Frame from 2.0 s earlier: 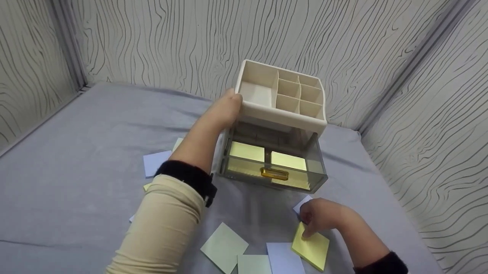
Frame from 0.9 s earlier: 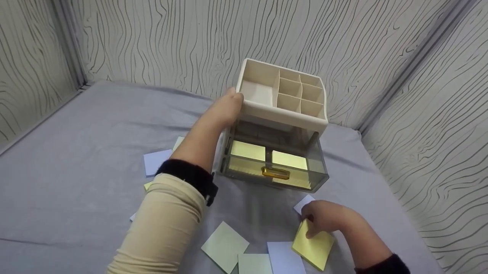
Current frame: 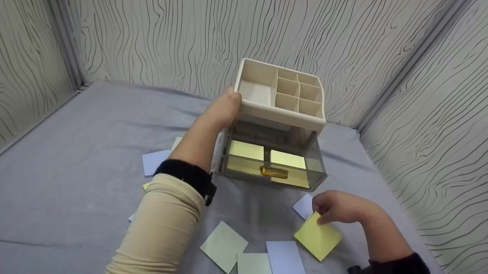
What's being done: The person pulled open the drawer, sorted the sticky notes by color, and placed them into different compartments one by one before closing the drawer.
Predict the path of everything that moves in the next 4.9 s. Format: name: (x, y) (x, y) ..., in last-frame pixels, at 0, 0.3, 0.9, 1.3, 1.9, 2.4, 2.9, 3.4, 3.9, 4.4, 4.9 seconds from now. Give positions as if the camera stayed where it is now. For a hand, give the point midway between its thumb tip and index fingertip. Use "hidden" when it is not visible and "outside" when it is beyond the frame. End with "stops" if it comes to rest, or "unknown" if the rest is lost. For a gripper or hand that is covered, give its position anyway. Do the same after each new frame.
yellow sticky note pad: (318, 237) (330, 222) (359, 184) (369, 160) (345, 124) (307, 136) (299, 154) (297, 158) (294, 158) (290, 159) (285, 161)
right hand: (327, 226) (338, 213) (367, 175) (382, 153) (361, 117) (311, 124) (296, 146) (292, 153) (289, 153) (286, 161) (284, 165)

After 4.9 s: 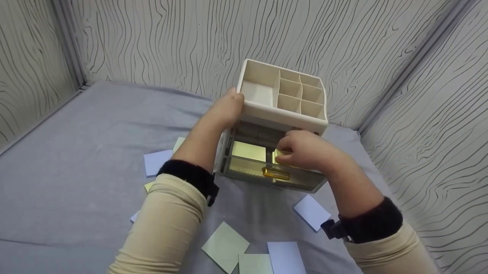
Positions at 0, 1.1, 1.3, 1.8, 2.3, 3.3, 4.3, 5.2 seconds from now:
yellow sticky note pad: (149, 186) (149, 186) (149, 186) (149, 186) (149, 186) (149, 186) (171, 193) (170, 188)
left hand: (247, 100) (246, 100) (246, 101) (246, 101) (246, 99) (197, 167) (180, 192) (178, 180)
right hand: (286, 166) (327, 116) (330, 115) (326, 116) (328, 116) (329, 118) stops

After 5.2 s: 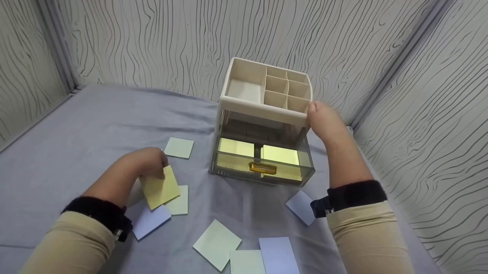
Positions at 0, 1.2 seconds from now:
yellow sticky note pad: (159, 187) (176, 133)
left hand: (169, 180) (192, 120)

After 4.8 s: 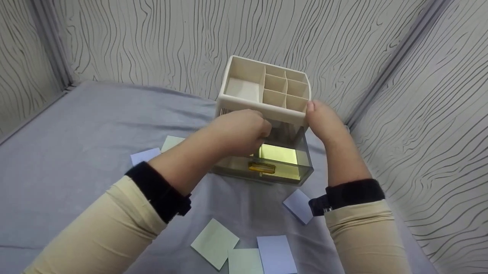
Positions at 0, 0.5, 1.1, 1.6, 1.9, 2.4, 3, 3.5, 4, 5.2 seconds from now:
translucent drawer with gold handle: (262, 158) (262, 158) (270, 161) (270, 160) (270, 158) (269, 152) (268, 143) (266, 136) (264, 132) (263, 128)
left hand: (261, 147) (277, 164) (269, 174) (271, 174) (272, 169) (269, 161) (270, 149) (270, 143) (269, 136) (268, 131)

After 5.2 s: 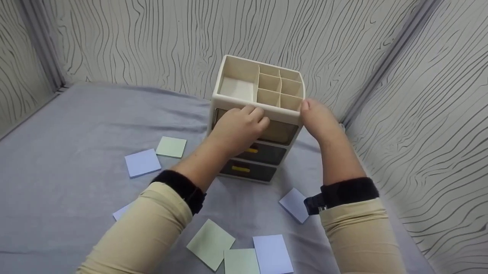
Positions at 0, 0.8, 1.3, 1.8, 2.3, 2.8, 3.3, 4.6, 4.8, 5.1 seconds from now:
translucent drawer with gold handle: (252, 151) (252, 151) (252, 151) (254, 151) (252, 152) (250, 159) (249, 165) (246, 180) stops
left hand: (262, 131) (256, 148) (255, 156) (254, 156) (255, 164) (254, 164) (254, 171) (252, 198) stops

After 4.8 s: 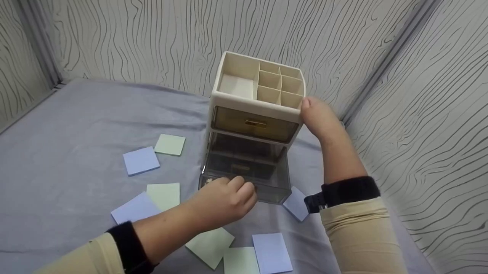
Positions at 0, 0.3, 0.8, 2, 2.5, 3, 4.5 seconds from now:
left hand: (252, 197) (253, 195) (248, 189) (154, 162) (149, 167) (148, 172) (154, 151)

